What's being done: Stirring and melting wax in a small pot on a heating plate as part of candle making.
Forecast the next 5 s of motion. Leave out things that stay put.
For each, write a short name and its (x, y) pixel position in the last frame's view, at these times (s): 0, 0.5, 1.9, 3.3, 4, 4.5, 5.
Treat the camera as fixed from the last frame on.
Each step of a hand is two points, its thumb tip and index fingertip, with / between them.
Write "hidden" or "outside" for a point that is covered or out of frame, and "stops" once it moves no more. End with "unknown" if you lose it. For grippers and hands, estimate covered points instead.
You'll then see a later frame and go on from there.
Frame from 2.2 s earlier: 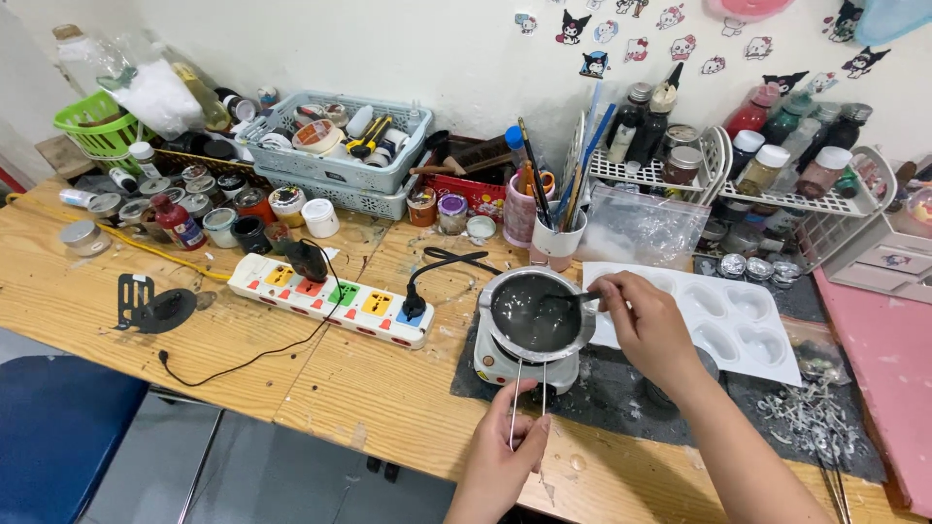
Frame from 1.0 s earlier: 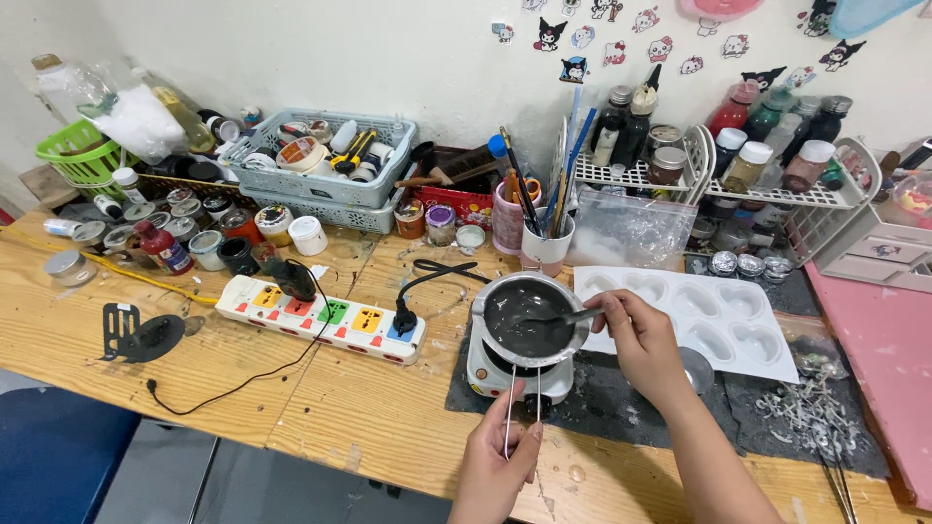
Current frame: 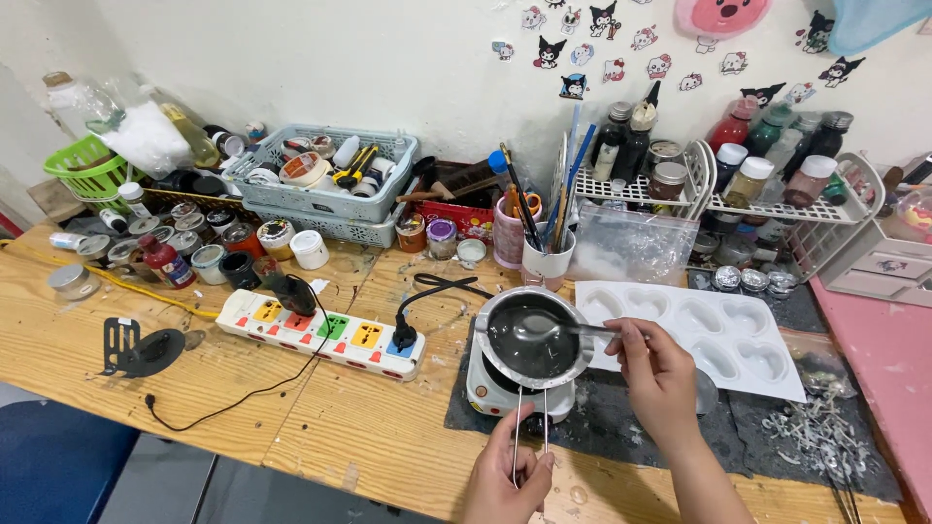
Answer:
metal stirring spoon: (565, 329) (573, 346) (569, 346) (551, 338) (560, 331) (556, 337) (550, 345)
right hand: (626, 332)/(608, 327) (606, 345)/(599, 344) (606, 339)/(593, 336) (589, 349)/(577, 340) (591, 351)/(582, 339) (586, 353)/(579, 343) (580, 360)/(575, 352)

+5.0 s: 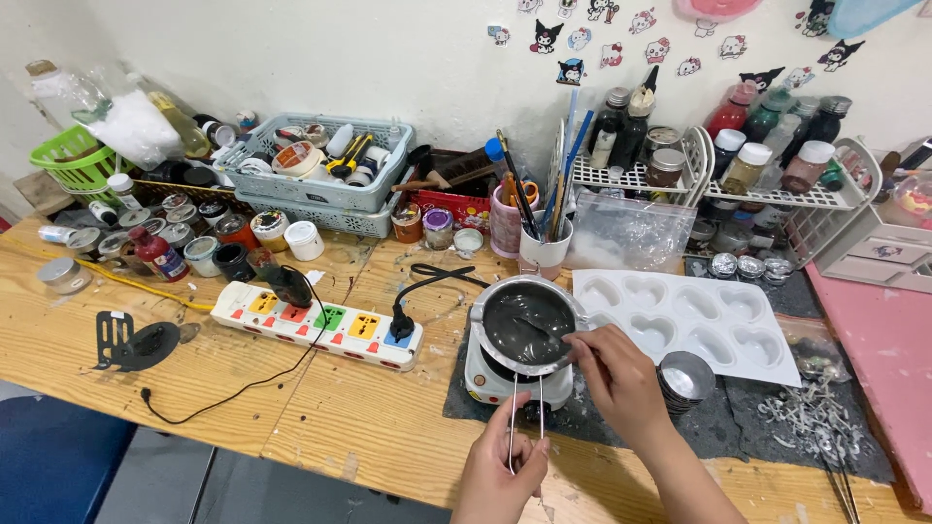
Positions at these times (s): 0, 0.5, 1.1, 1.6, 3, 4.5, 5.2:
metal stirring spoon: (546, 332) (550, 337) (540, 348) (536, 346) (553, 329) (592, 353) (567, 343)
left hand: (546, 448)/(526, 397) (546, 448)/(524, 397) (546, 448)/(524, 397) (546, 448)/(523, 396) (540, 435)/(550, 411) (542, 436)/(569, 431) (540, 432)/(562, 424)
right hand: (576, 346)/(571, 339) (584, 347)/(578, 342) (566, 365)/(563, 349) (562, 397)/(558, 377) (580, 366)/(578, 347) (617, 382)/(617, 365) (599, 384)/(593, 360)

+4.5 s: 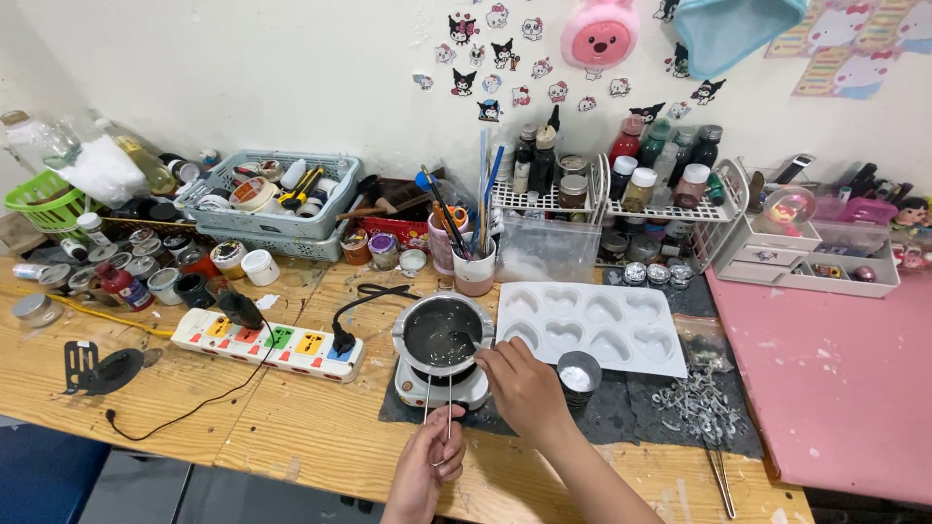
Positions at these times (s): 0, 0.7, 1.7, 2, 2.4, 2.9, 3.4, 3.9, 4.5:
metal stirring spoon: (469, 348) (449, 342) (462, 341) (461, 341) (477, 349) stops
left hand: (439, 420)/(463, 414) (441, 417)/(461, 410) (401, 407)/(450, 418) (435, 423)/(437, 412) (449, 435)/(445, 410) (454, 441)/(443, 404) (455, 442)/(441, 407) (456, 443)/(442, 405) (454, 437)/(433, 403)
right hand: (484, 369)/(481, 356) (469, 371)/(461, 352) (484, 356)/(481, 345) (486, 355)/(483, 341) (496, 366)/(505, 348) (467, 447)/(467, 414) (460, 456)/(456, 412) (461, 460)/(459, 411) (457, 458)/(457, 404)

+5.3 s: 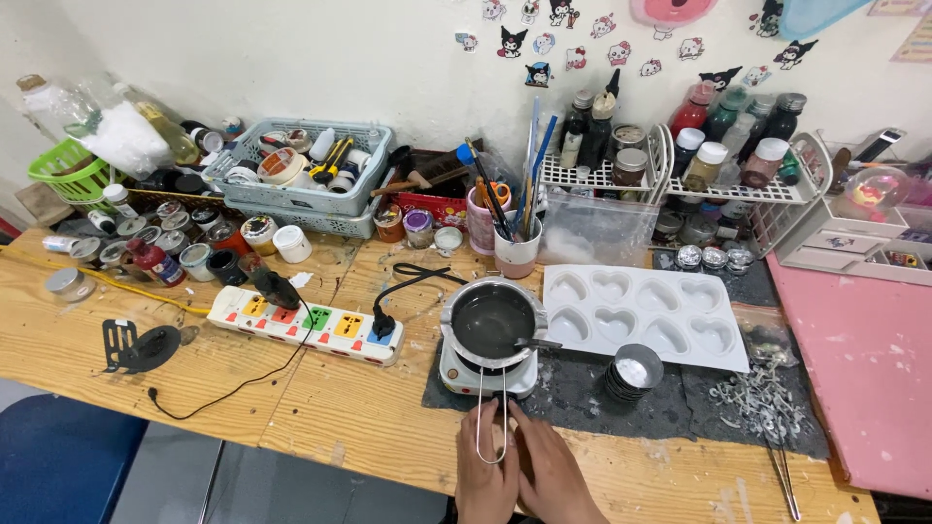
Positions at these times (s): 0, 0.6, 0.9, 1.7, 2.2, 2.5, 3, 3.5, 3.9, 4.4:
left hand: (509, 440)/(494, 403) (510, 439)/(494, 404) (514, 451)/(503, 426) (529, 449)/(532, 439) (548, 474)/(551, 461) outside (502, 330)/(511, 316) (581, 398)/(591, 379) (625, 447)/(632, 429) (596, 436)/(600, 409)
right hand: (513, 461)/(516, 404) (514, 457)/(507, 410) (558, 420)/(566, 391) (544, 395)/(547, 391) (558, 349)/(560, 340) (536, 326)/(533, 320) (610, 392)/(608, 382) (604, 432)/(604, 420) (610, 438)/(618, 430) (610, 434)/(610, 427)

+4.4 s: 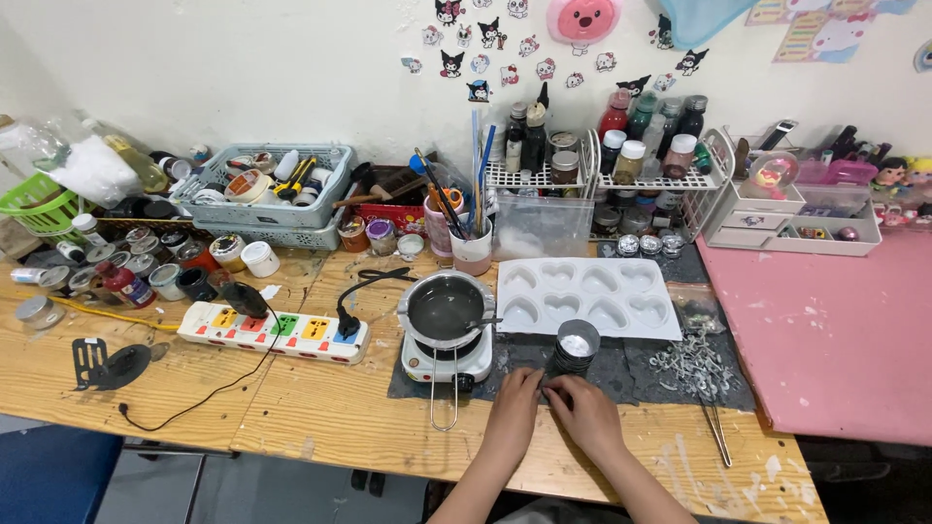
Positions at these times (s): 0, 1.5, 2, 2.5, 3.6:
metal stirring spoon: (482, 323) (482, 323) (482, 323) (482, 323) (461, 298)
left hand: (537, 395)/(540, 372) (551, 387)/(547, 382) (561, 395)/(555, 392) (436, 304)/(428, 292) (452, 379)/(465, 379)
right hand: (550, 393)/(551, 388) (605, 377)/(613, 365) (592, 389)/(598, 386) (570, 363)/(571, 350) (475, 292)/(470, 284)

